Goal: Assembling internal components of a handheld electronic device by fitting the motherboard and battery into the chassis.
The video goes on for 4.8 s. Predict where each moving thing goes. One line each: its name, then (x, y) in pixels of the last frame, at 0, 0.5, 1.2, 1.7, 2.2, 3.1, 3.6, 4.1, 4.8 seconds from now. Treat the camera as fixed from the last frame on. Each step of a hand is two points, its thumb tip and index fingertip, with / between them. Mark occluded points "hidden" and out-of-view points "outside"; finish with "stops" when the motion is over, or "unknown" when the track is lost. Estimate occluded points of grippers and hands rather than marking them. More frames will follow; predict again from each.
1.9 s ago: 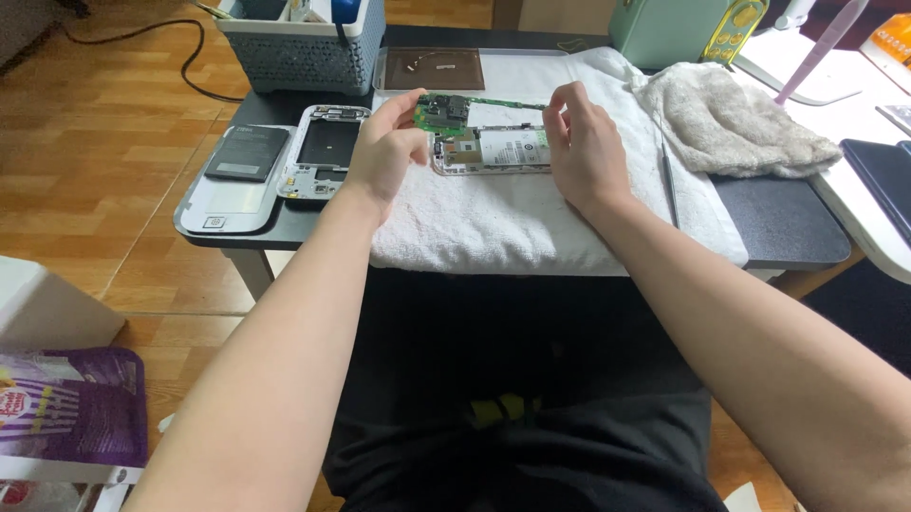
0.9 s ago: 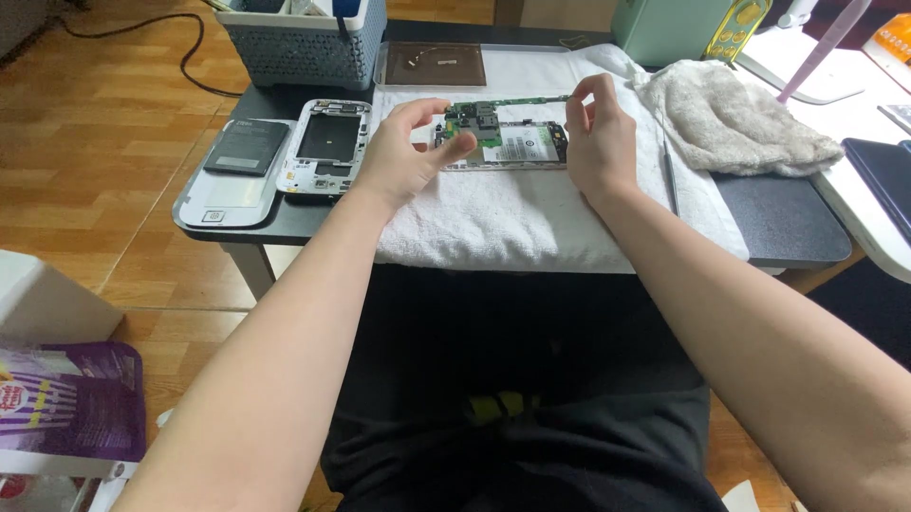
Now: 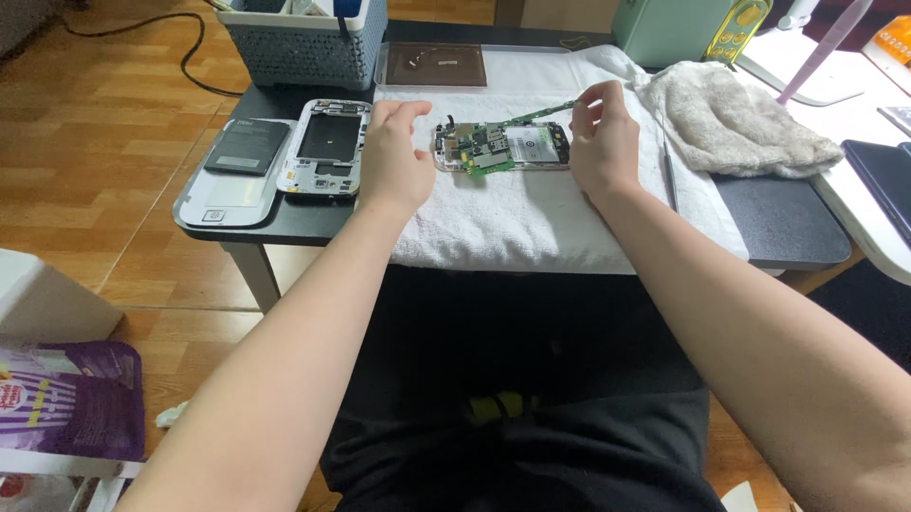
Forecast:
green L-shaped motherboard: (491, 144) (489, 146) (491, 149) (492, 151) (491, 152) (490, 151) (476, 116) (473, 115) (470, 111)
left hand: (411, 155)/(430, 108) (428, 150)/(439, 123) (395, 160)/(417, 123) (436, 148)/(449, 133) (447, 149)/(454, 146) (436, 154)/(454, 140) (440, 156)/(438, 102) (492, 134)/(430, 51) (486, 138)/(430, 54)
right hand: (585, 106)/(582, 109) (583, 108)/(581, 111) (585, 115)/(582, 112) (587, 118)/(583, 114) (594, 118)/(580, 118) (575, 113)/(575, 111) (563, 101)/(560, 108) (551, 100)/(551, 110) (498, 106)/(475, 108)

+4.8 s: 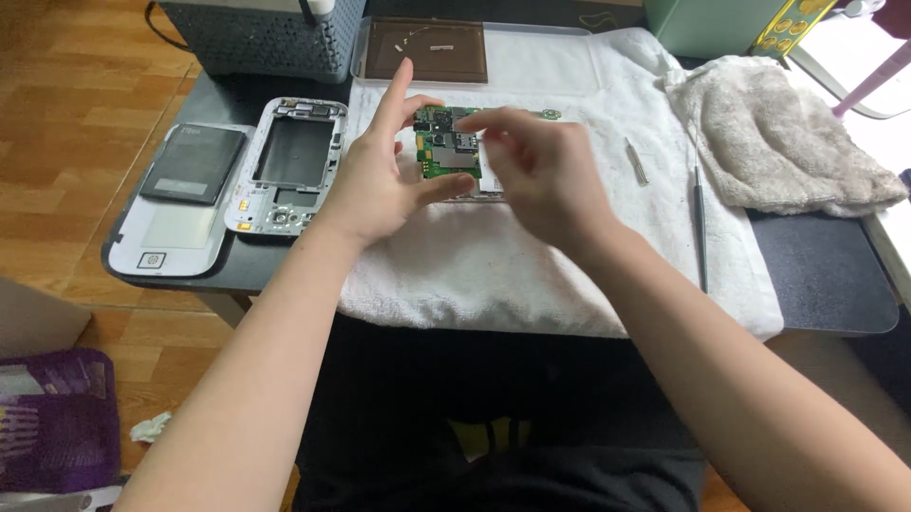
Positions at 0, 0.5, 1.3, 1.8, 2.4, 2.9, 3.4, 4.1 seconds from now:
right hand: (490, 136)/(461, 135) (458, 181)/(431, 175) (455, 186)/(437, 185) (447, 189)/(426, 168) (452, 188)/(434, 178) (448, 186)/(435, 172) (454, 195)/(433, 173) (513, 147)/(499, 128)

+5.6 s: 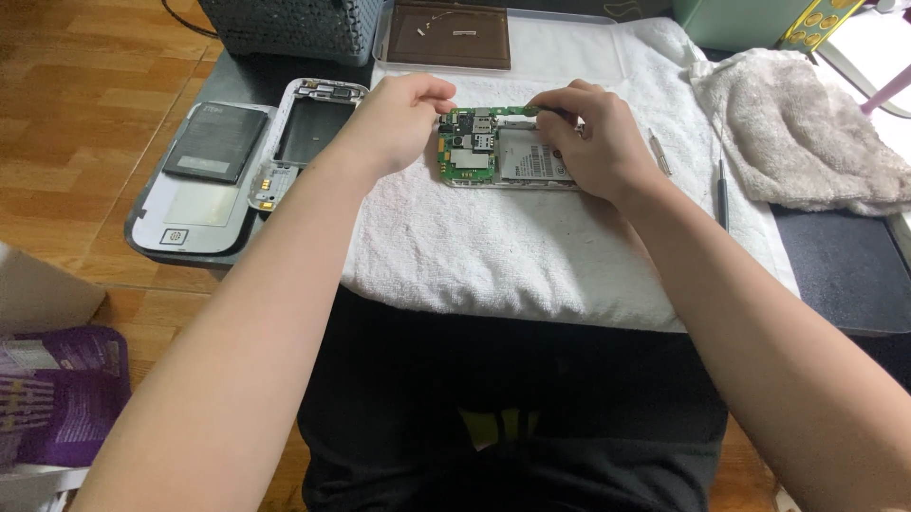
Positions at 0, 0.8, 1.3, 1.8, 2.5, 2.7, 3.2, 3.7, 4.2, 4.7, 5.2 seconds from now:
left hand: (416, 107)/(453, 93) (434, 118)/(460, 105) (443, 127)/(460, 108) (440, 129)/(459, 103) (440, 133)/(458, 105) (439, 132)/(448, 117) stops
right hand: (543, 116)/(530, 108) (538, 115)/(526, 112) (540, 118)/(527, 111) (541, 117)/(538, 111) (542, 124)/(540, 118) (542, 125)/(540, 121) (464, 104)/(469, 111) (464, 116)/(463, 124) stops

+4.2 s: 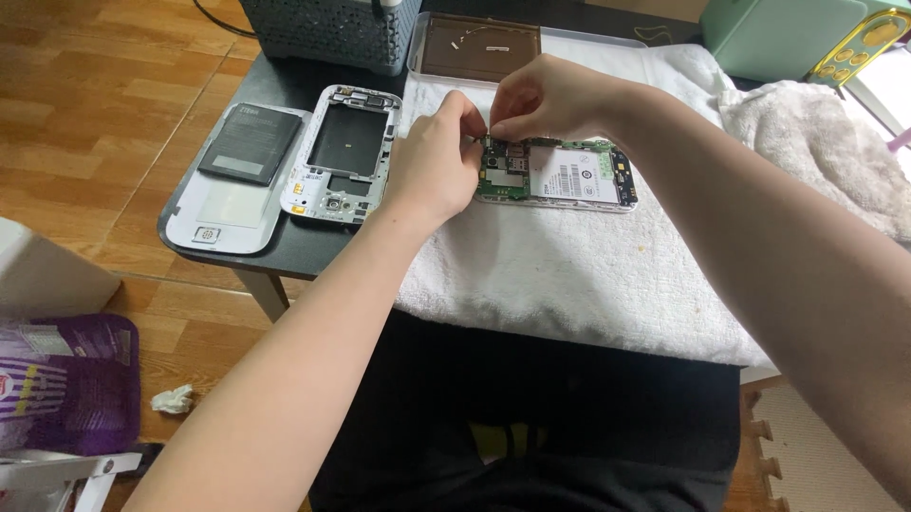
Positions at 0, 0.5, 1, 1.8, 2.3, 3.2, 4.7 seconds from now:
left hand: (472, 145)/(477, 131) (469, 144)/(476, 133) (469, 145)/(478, 134) (471, 142)/(486, 144) (470, 147)/(485, 151) (479, 146)/(483, 129) (487, 146)/(487, 128)

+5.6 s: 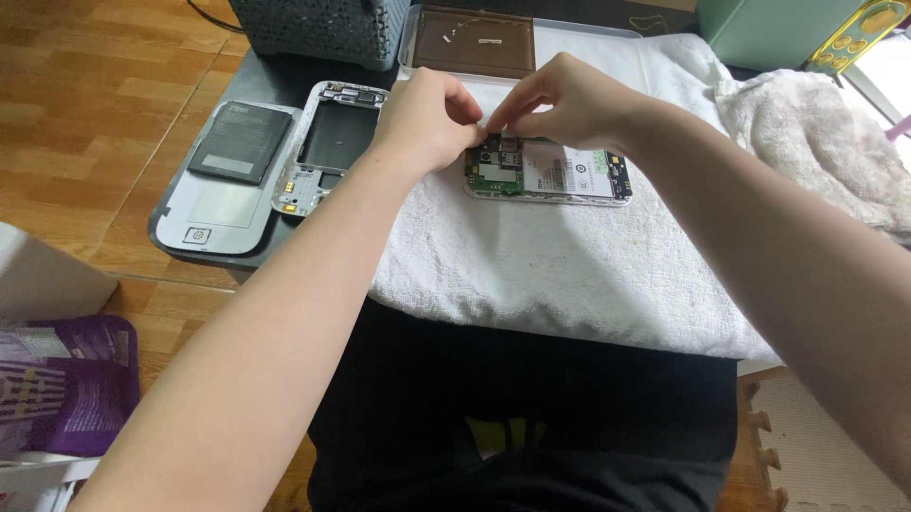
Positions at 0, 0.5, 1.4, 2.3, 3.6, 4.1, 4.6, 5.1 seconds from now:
left hand: (486, 135)/(481, 123) (477, 136)/(486, 123) (465, 135)/(483, 127) (473, 135)/(484, 120) (485, 138)/(486, 142) (513, 176)/(490, 142) stops
right hand: (516, 127)/(489, 131) (498, 131)/(489, 137) (501, 127)/(491, 128) (489, 126)/(493, 116) (610, 146)/(609, 143) (602, 145)/(611, 147) stops

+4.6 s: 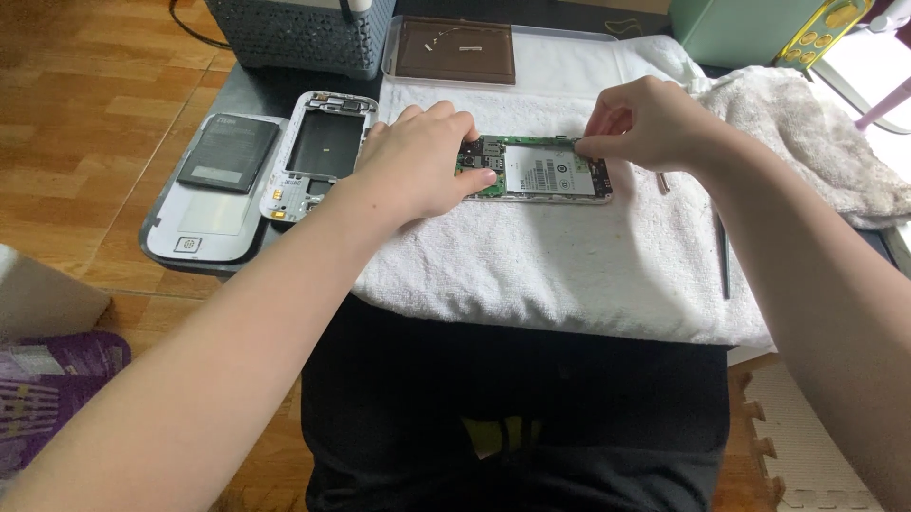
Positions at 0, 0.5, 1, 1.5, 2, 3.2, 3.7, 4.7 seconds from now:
right hand: (580, 150)/(591, 150) (579, 147)/(594, 146) (580, 148)/(593, 149) (574, 126)/(569, 135) (561, 125)/(550, 134) (578, 126)/(581, 111) (577, 137)/(570, 125) (575, 134)/(563, 126)

